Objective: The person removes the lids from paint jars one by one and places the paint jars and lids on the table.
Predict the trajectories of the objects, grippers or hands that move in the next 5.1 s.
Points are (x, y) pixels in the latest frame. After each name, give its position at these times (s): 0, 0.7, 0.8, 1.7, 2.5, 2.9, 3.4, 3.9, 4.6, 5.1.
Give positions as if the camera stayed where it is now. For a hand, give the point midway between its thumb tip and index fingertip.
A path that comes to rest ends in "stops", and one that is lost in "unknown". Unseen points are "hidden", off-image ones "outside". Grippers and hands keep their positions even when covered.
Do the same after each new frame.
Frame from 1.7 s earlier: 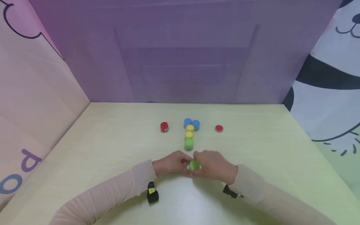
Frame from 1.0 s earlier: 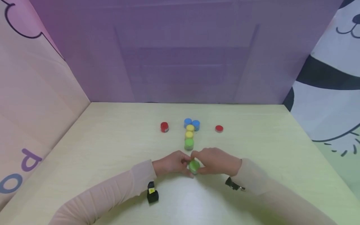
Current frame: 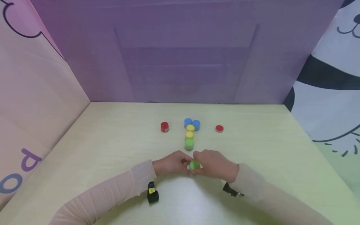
green paint jar: (193, 169) hidden hidden (195, 171) (194, 169) (195, 171) hidden hidden (193, 165) (183, 157)
green jar lid: (195, 164) (195, 164) (194, 165) (195, 166) (195, 165) (194, 165) (195, 164) (195, 164) (203, 155) (218, 144)
left hand: (197, 170) (197, 170) (197, 170) (196, 172) (197, 171) (196, 171) (197, 170) (197, 170) (196, 168) (186, 160)
right hand: (196, 168) (196, 168) (196, 169) (196, 166) (196, 168) (194, 166) (196, 169) (196, 168) (204, 156) (219, 144)

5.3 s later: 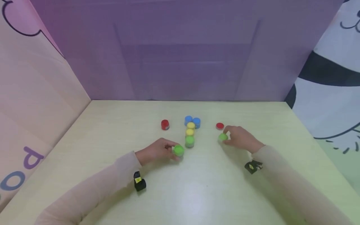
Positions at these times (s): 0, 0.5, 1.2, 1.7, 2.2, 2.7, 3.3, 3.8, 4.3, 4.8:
green paint jar: (178, 151) (167, 140) (155, 127) stops
green jar lid: (223, 137) (229, 130) (228, 127) stops
green paint jar: (190, 144) (190, 144) (190, 144) (190, 144) (190, 144) (190, 142) (190, 142) (194, 146) (194, 157) (195, 161)
green jar lid: (190, 140) (190, 140) (190, 140) (190, 140) (190, 140) (190, 139) (190, 139) (194, 143) (194, 153) (196, 157)
left hand: (182, 153) (170, 141) (158, 128) (159, 127) (159, 127) (160, 127) (157, 126) (156, 124) (173, 134) (191, 154)
right hand: (225, 138) (230, 131) (229, 127) (216, 132) (196, 142) (191, 144) (192, 143) (196, 146) (195, 156) (196, 161)

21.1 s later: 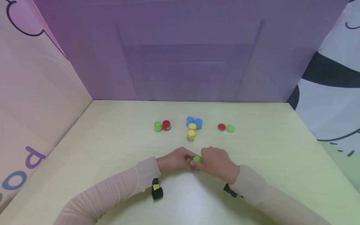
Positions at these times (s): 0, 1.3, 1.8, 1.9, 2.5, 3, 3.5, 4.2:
green paint jar: hidden (197, 166) (197, 164) (197, 163) (189, 155) (179, 148) (170, 138) (166, 132)
green jar lid: (197, 159) (198, 160) (200, 158) (202, 156) (212, 146) (218, 140) (221, 136) (222, 135)
left hand: (200, 166) (201, 166) (201, 166) (201, 165) (192, 157) (182, 149) (173, 139) (168, 134)
right hand: (200, 164) (201, 163) (203, 161) (205, 159) (214, 148) (220, 141) (223, 138) (224, 137)

